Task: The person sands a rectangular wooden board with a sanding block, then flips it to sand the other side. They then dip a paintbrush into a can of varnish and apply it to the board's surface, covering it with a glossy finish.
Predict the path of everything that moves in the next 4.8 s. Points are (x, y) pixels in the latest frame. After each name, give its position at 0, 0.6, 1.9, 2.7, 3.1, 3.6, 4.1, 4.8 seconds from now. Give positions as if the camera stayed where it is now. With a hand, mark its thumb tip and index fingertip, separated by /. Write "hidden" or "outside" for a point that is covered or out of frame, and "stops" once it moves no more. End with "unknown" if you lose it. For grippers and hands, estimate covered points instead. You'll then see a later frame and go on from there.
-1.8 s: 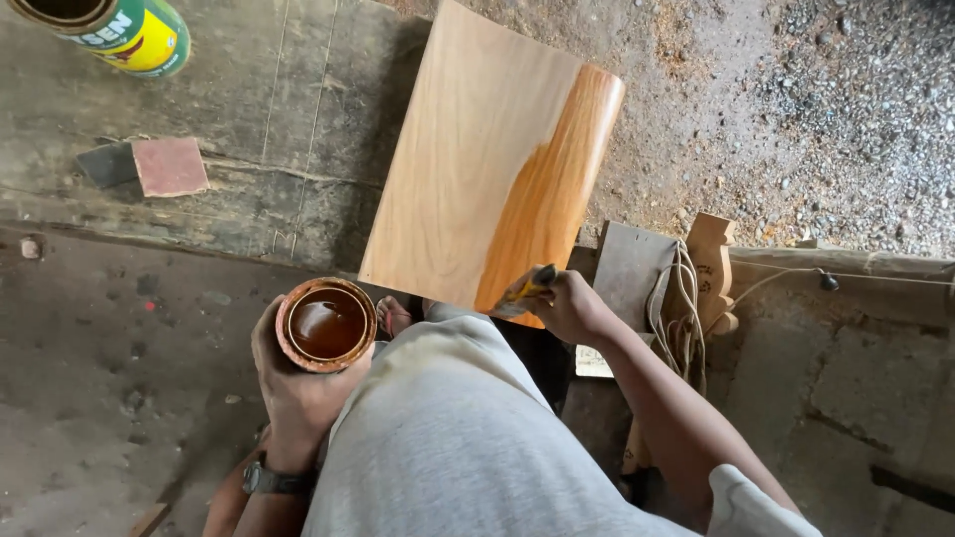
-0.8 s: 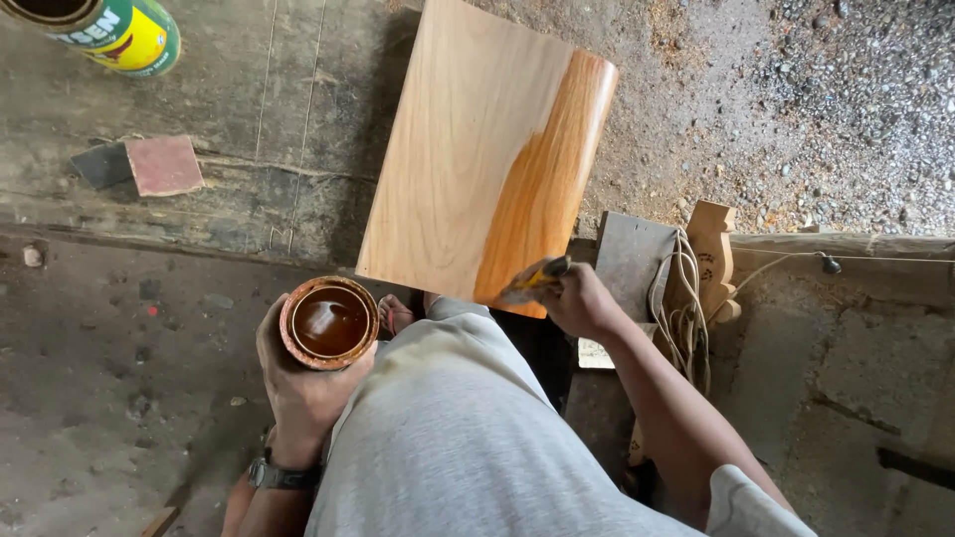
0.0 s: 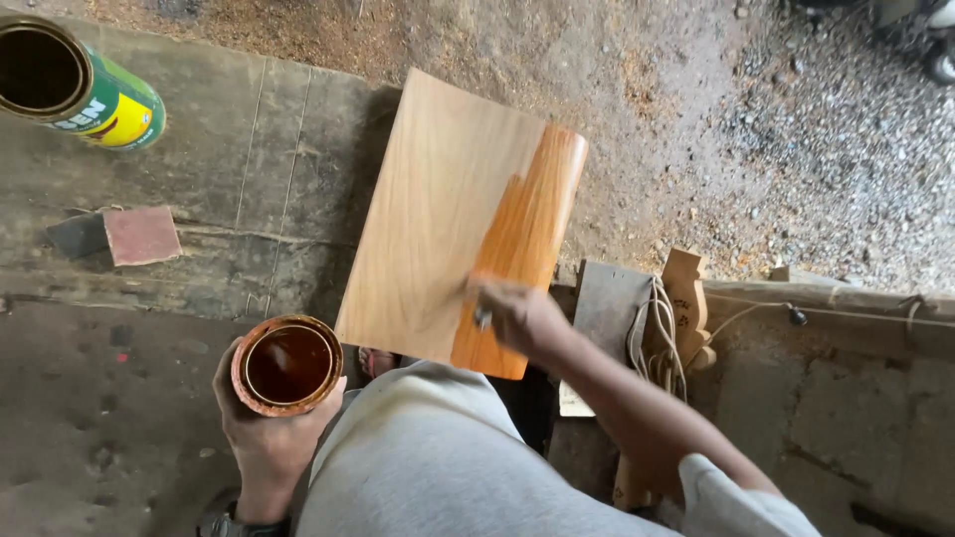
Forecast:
yellow-handled paintbrush: (482, 300) (499, 241) (559, 68) (532, 139) (502, 221) (570, 61) (556, 137) (484, 340)
small open varnish can with stained rim: (288, 365) (385, 339) (391, 337) (391, 338) (390, 337) (389, 339) (388, 341) (378, 337)
left hand: (339, 371)/(248, 344) (421, 367)/(361, 299) (422, 361)/(380, 300) (418, 375)/(370, 298) (422, 370)/(375, 299) (418, 368)/(375, 302) (418, 375)/(374, 301) (414, 364)/(358, 301)
right hand: (488, 289)/(471, 284) (507, 224)/(493, 245) (550, 73)/(546, 71) (531, 136)/(525, 152) (517, 216)/(511, 232) (560, 61)/(561, 65) (552, 130)/(554, 150) (497, 332)/(474, 321)

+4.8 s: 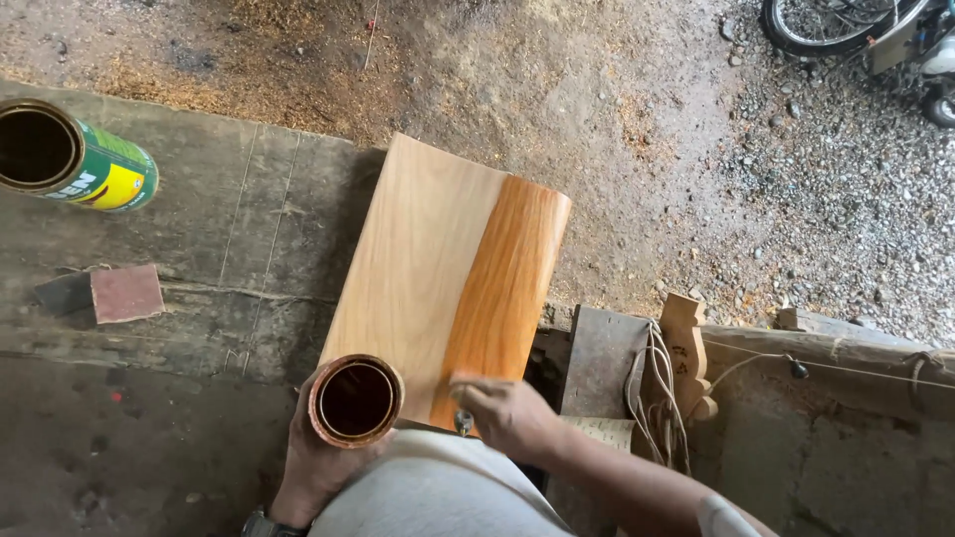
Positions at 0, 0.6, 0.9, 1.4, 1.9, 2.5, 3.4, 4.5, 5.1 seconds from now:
yellow-handled paintbrush: (463, 406) (504, 290) (457, 458) (443, 489) (471, 497) (456, 454) (549, 231) (361, 429) (411, 379)
small open varnish can with stained rim: (355, 401) (346, 404) (334, 403) (304, 428) (302, 443) (294, 436) (286, 431) (335, 446) (321, 440)
left hand: (391, 429)/(337, 365) (383, 434)/(329, 371) (374, 438)/(324, 374) (339, 461)/(276, 391) (335, 476)/(277, 405) (332, 469)/(270, 399) (334, 449)/(280, 399) (360, 469)/(329, 409) (340, 477)/(292, 397)
right hand: (476, 397)/(453, 386) (515, 294)/(499, 309) (456, 465)/(443, 450) (447, 491)/(433, 480) (464, 500)/(456, 487) (447, 471)/(441, 456) (541, 231)/(531, 225) (359, 446)/(360, 431) (398, 388)/(403, 382)

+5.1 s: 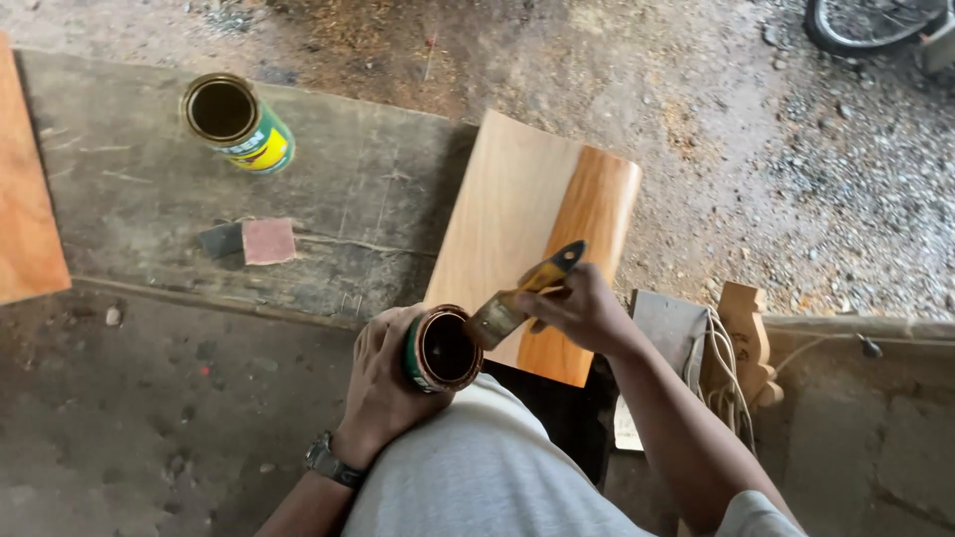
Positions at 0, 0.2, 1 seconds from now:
yellow-handled paintbrush: (525, 294) (545, 271) (526, 306)
small open varnish can with stained rim: (445, 349) (429, 345) (418, 346)
left hand: (458, 385)/(423, 309) (448, 383)/(403, 308) (449, 373)/(391, 315)
right hand: (516, 299)/(516, 299) (550, 266)/(537, 259) (537, 298)/(536, 306)

